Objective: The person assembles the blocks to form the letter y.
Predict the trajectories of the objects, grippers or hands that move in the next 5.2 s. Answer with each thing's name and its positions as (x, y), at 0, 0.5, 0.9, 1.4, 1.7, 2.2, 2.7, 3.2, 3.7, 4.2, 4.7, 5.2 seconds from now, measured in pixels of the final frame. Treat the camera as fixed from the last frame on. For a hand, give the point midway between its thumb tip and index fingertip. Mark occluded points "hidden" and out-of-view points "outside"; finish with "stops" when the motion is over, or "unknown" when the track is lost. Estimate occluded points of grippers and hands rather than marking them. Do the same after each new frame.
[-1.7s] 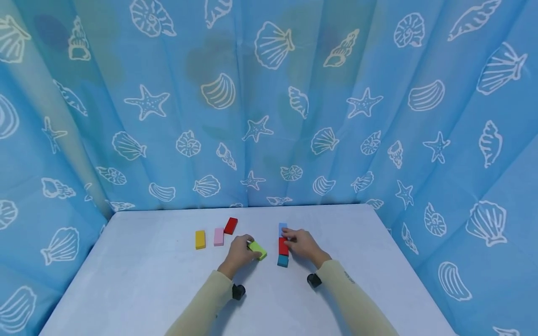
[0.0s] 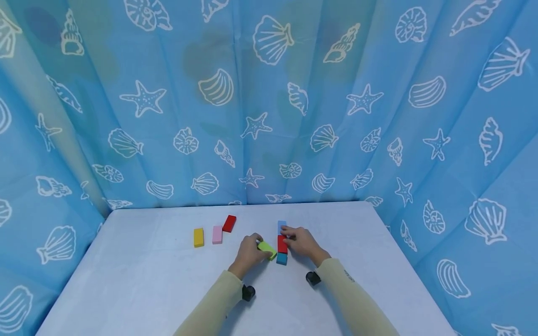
left hand: (271, 244) (271, 245) (271, 245) (271, 245) (271, 242) (265, 238) (255, 231) (244, 216) (243, 214) (239, 217) (240, 218) (242, 222)

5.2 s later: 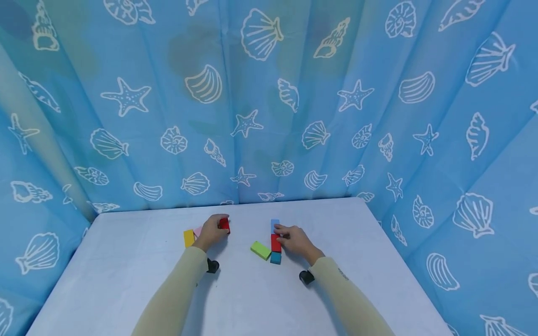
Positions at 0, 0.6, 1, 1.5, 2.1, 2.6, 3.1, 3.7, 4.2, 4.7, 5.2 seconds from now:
red block: (224, 225) (231, 230) (235, 232) (236, 233) (241, 235) (244, 237) stops
left hand: (234, 222) (240, 226) (241, 224) (241, 228) (247, 231) (249, 232) stops

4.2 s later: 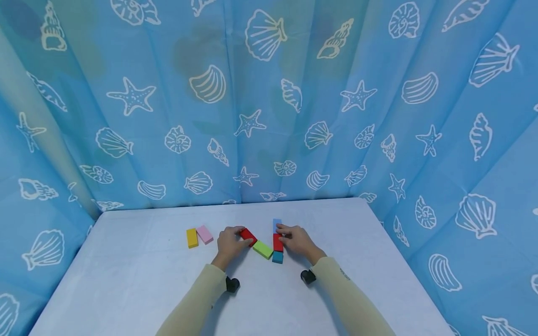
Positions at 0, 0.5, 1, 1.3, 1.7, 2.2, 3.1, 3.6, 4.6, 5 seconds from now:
left hand: (253, 232) (253, 232) (253, 232) (253, 232) (253, 233) (253, 233) (249, 227) (233, 220) (216, 221) (214, 221)

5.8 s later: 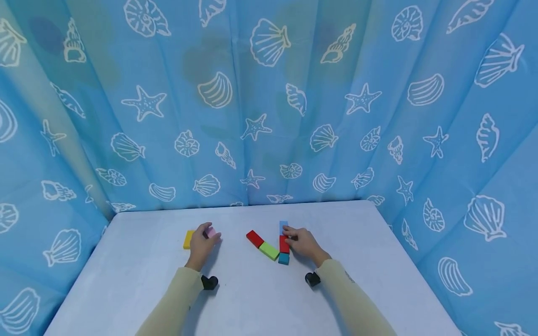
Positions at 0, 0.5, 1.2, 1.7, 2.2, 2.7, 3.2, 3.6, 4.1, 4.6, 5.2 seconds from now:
pink block: (211, 233) (214, 235) (223, 247) (233, 254) (241, 261) (250, 266) (265, 278) (273, 281) (276, 281) (281, 279) (283, 275)
left hand: (222, 227) (222, 230) (232, 240) (241, 247) (251, 253) (259, 260) (273, 270) (279, 278) (281, 279) (287, 275) (288, 273)

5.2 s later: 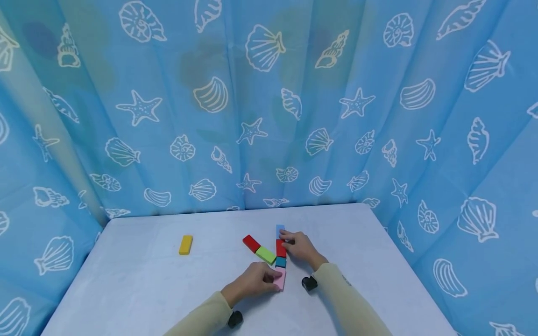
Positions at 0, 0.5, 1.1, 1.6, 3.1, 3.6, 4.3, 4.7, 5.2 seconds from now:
yellow block: (186, 245) (186, 245) (186, 245) (186, 245) (186, 245) (186, 245) (187, 243) (195, 253) (214, 267)
left hand: (285, 277) (286, 275) (286, 275) (283, 269) (219, 234) (203, 229) (198, 241) (206, 249) (225, 262)

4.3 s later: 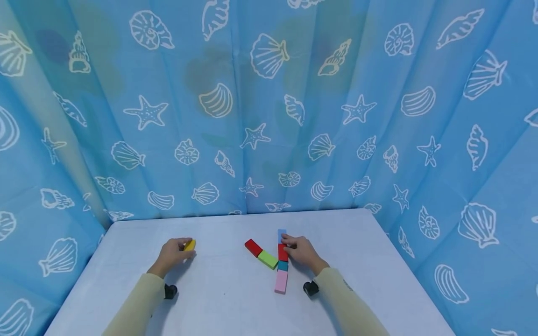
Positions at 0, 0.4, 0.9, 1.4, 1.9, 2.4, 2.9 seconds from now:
yellow block: (189, 246) (198, 256) (216, 271) (245, 293) (269, 308) (277, 304) (277, 304)
left hand: (200, 244) (208, 252) (228, 265) (256, 287) (278, 302) (285, 303) (286, 302)

